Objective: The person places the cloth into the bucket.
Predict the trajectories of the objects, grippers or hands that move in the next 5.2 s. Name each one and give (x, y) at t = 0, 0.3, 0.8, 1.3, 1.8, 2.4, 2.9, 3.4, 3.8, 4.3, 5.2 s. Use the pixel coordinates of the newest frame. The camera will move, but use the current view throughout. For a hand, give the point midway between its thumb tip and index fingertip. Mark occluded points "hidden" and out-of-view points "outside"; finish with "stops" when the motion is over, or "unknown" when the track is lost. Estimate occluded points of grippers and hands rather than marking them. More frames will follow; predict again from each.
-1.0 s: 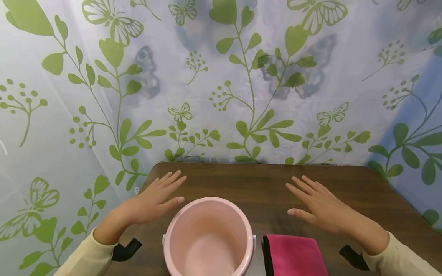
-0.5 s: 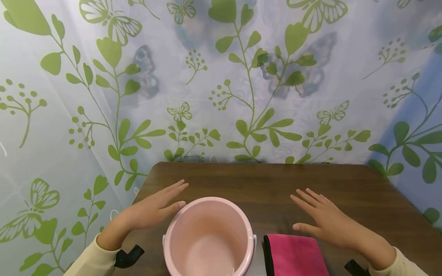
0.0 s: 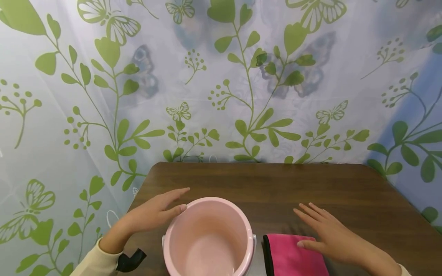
pink cloth with black trim: (294, 256) (294, 256) (294, 256) (294, 256) (293, 256) (294, 257) (295, 261) (294, 260) (298, 251) (300, 237) (291, 212)
left hand: (191, 198) (192, 204) (194, 207) stops
right hand: (299, 227) (304, 243) (306, 261) (310, 268) (307, 266) (307, 271) (307, 274) (309, 269) (314, 257) (315, 240) (306, 213)

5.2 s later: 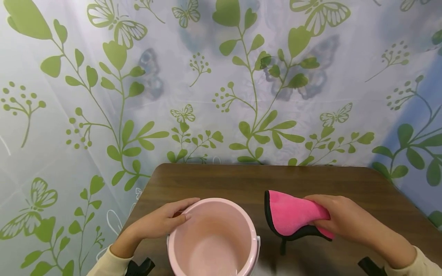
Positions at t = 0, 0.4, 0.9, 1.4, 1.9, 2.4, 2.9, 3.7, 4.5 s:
pink cloth with black trim: (296, 214) (290, 207) (278, 196) (261, 193) (242, 201) (226, 216) (218, 236) (209, 250) (211, 259)
right hand: (310, 215) (306, 207) (294, 196) (278, 191) (258, 198) (242, 209) (230, 225) (215, 237) (219, 250)

